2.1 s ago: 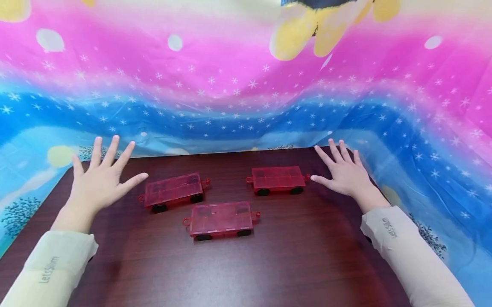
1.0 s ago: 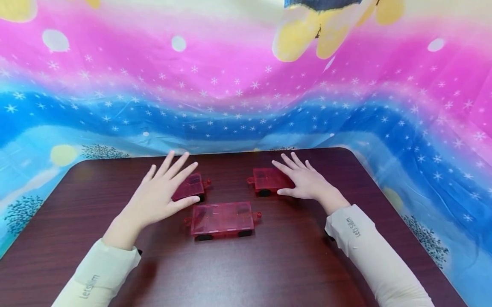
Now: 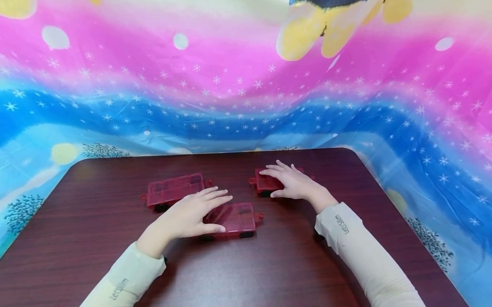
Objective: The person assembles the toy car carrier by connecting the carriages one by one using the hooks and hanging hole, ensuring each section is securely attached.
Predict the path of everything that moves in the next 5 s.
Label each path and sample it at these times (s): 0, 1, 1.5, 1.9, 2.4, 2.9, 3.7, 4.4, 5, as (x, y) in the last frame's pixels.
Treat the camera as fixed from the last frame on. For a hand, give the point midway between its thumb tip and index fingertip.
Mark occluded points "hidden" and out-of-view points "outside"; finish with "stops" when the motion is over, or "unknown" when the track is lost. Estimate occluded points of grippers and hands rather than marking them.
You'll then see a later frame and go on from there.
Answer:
translucent red toy carriage: (280, 180) (283, 181) (286, 185) (290, 188) (294, 194) (296, 202) (295, 211) stops
right hand: (268, 184) (270, 185) (274, 189) (278, 193) (281, 201) (282, 209) (280, 217) stops

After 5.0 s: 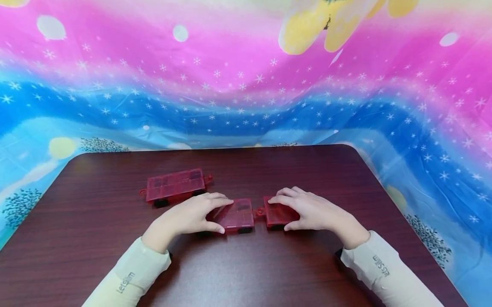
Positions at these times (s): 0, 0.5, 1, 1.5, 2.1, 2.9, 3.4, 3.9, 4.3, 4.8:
translucent red toy carriage: (176, 186) (176, 186) (176, 186) (176, 186) (176, 186) (176, 186) (176, 186) (173, 187) (170, 189) (159, 197)
right hand: (279, 217) (280, 218) (283, 217) (273, 208) (251, 206) (228, 215) (224, 219) stops

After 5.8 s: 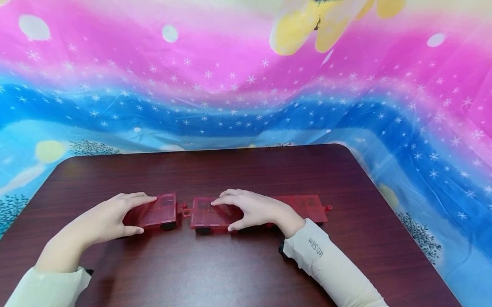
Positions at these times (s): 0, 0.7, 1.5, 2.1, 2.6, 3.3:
left hand: (151, 216) (151, 221) (153, 225) stops

